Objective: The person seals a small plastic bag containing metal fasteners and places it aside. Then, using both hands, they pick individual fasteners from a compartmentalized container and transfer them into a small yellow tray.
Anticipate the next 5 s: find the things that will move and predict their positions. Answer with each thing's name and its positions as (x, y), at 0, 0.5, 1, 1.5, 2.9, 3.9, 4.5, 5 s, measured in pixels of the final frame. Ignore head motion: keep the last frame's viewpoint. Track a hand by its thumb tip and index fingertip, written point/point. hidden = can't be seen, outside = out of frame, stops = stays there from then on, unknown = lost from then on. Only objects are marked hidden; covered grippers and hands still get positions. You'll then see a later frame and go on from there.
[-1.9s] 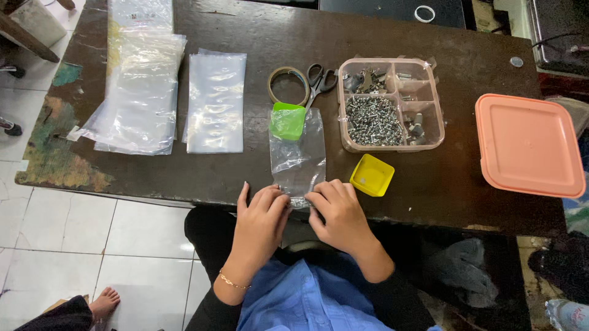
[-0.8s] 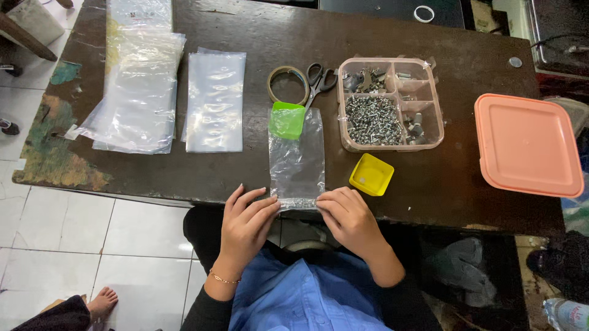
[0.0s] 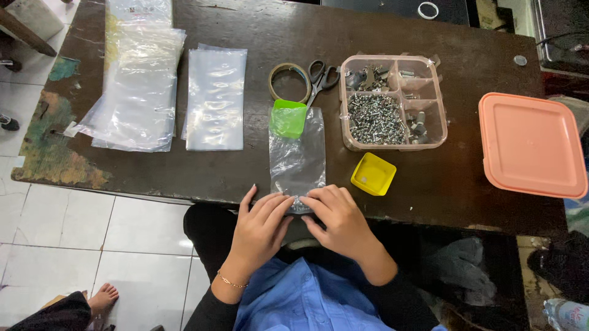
small clear plastic bag of metal fasteners: (297, 164) (297, 165) (297, 165) (299, 168) (299, 181) (300, 183) (300, 180) (297, 172)
left hand: (290, 215)/(294, 199) (296, 217)/(295, 200) (292, 215)/(289, 197) (284, 180)/(279, 180) (295, 198)/(291, 194) (281, 190)/(275, 193) (277, 191)/(271, 184) (277, 196)/(254, 157)
right hand: (305, 215)/(302, 202) (303, 217)/(301, 199) (304, 216)/(304, 199) (307, 208)/(302, 200) (306, 195)/(306, 188) (316, 190)/(313, 185) (322, 187)/(324, 184) (321, 187)/(326, 172)

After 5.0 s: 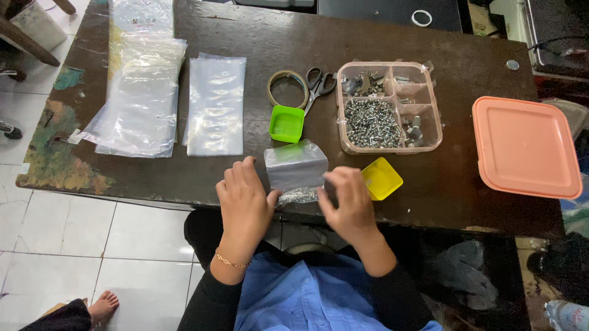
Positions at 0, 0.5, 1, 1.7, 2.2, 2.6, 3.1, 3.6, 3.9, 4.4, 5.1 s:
small clear plastic bag of metal fasteners: (296, 175) (296, 169) (295, 173) (297, 175) (298, 161) (300, 161) (299, 160) (300, 160) (300, 160) (300, 162) (301, 167)
left hand: (277, 199)/(253, 160) (298, 211)/(301, 187) (296, 210)/(299, 192) (296, 211)/(299, 195) (296, 208)/(299, 195) (297, 208)/(301, 195) (296, 202)/(297, 198) (287, 205)/(289, 203) (283, 202)/(286, 203) (279, 208)/(287, 206) (280, 217)/(288, 209)
right hand: (319, 189)/(324, 174) (304, 207)/(299, 201) (317, 206)/(313, 192) (318, 159)/(313, 144) (333, 156)/(329, 139) (312, 217)/(310, 198) (312, 209)/(308, 196) (316, 202)/(313, 203) (318, 199)/(314, 202) (322, 203)/(311, 206) (315, 213)/(312, 211)

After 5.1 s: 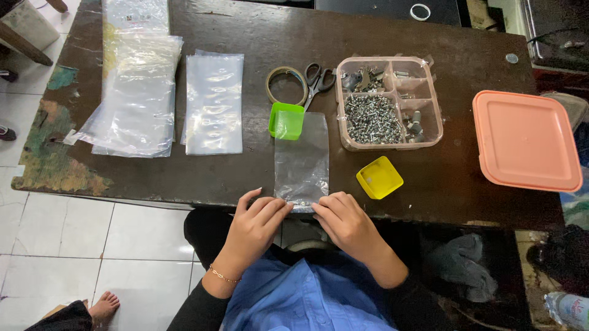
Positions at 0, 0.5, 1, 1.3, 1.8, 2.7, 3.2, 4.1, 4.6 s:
small clear plastic bag of metal fasteners: (302, 165) (302, 165) (300, 164) (301, 164) (300, 163) (303, 173) (305, 173) (304, 172) (305, 178)
left hand: (281, 215)/(289, 207) (284, 209)/(291, 204) (281, 198)/(287, 197) (281, 197)/(282, 188) (278, 201)/(286, 189) (282, 215)/(290, 208) (283, 201)/(288, 201) (287, 212)/(292, 202) (286, 213)/(289, 207)
right hand: (317, 211)/(313, 208) (318, 208)/(315, 206) (317, 199)/(316, 200) (323, 196)/(318, 196) (315, 201)/(305, 195) (320, 215)/(309, 208) (325, 200)/(318, 201) (320, 209)/(314, 201) (323, 214)/(318, 208)

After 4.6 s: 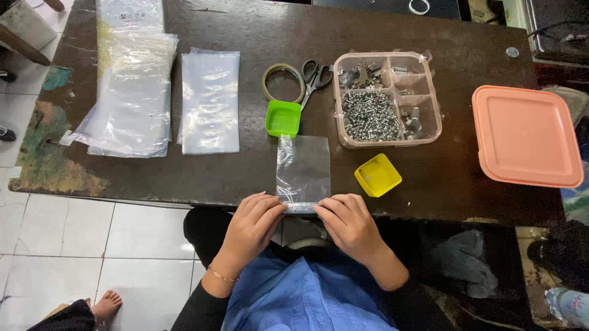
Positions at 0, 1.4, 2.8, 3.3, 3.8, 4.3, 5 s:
left hand: (283, 212)/(286, 206) (270, 202)/(279, 197) (290, 196)/(291, 192) (288, 201)/(299, 183) (288, 203)/(300, 191) (288, 203)/(294, 188) (281, 213)/(294, 202)
right hand: (321, 213)/(315, 207) (327, 204)/(319, 200) (333, 204)/(322, 199) (321, 203)/(302, 195) (332, 204)/(318, 193) (330, 205)/(317, 193) (327, 215)/(325, 201)

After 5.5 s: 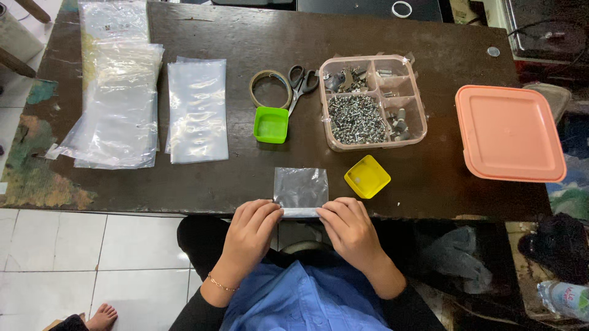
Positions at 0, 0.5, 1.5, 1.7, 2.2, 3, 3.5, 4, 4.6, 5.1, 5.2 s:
small clear plastic bag of metal fasteners: (300, 193) (302, 189) (302, 187) (305, 184) (311, 187) (303, 185) (304, 190) stops
left hand: (277, 218)/(280, 211) (280, 200)/(279, 200) (288, 207)/(295, 188) (305, 205)/(322, 193) (300, 183)/(315, 162) (286, 211)/(297, 191) (287, 215)/(291, 202) (286, 214)/(292, 211) (289, 206)/(286, 206) (289, 204)/(299, 198) (287, 203)/(297, 196)
right hand: (321, 218)/(318, 210) (329, 207)/(317, 202) (332, 211)/(323, 200) (327, 218)/(316, 208) (319, 216)/(308, 202) (317, 212)/(305, 202) (318, 215)/(312, 205) (321, 215)/(317, 213) (325, 207)/(319, 207) (330, 201)/(314, 195) (334, 202)/(316, 193)

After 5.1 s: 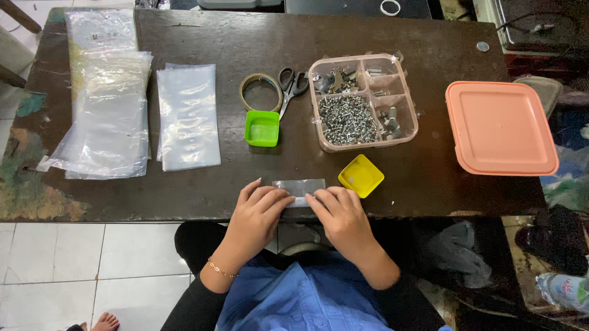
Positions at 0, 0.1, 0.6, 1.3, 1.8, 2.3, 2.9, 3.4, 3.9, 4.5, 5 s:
small clear plastic bag of metal fasteners: (299, 193) (299, 194) (298, 193) (300, 207) (300, 205) stops
small yellow square tray: (361, 177) (361, 177) (360, 177) (357, 178) (357, 178) (357, 178) (357, 178) (357, 178) (357, 178) (357, 178) (371, 186)
left hand: (283, 208)/(292, 201) (280, 206)/(290, 200) (284, 211)/(290, 194) (281, 221)/(290, 212) (283, 212)/(284, 211) (285, 210)/(291, 205) (290, 208)/(296, 195) (286, 210)/(293, 199) (286, 211)/(290, 205) (283, 207)/(286, 205) (285, 207)/(287, 205)
right hand: (323, 203)/(307, 198) (327, 204)/(309, 196) (317, 209)/(301, 199) (316, 223)/(307, 211) (321, 212)/(309, 209) (326, 208)/(308, 197) (327, 206)/(314, 198) (331, 190)/(320, 183) (323, 129)/(329, 128) (309, 200)/(302, 190) (316, 204)/(310, 187)

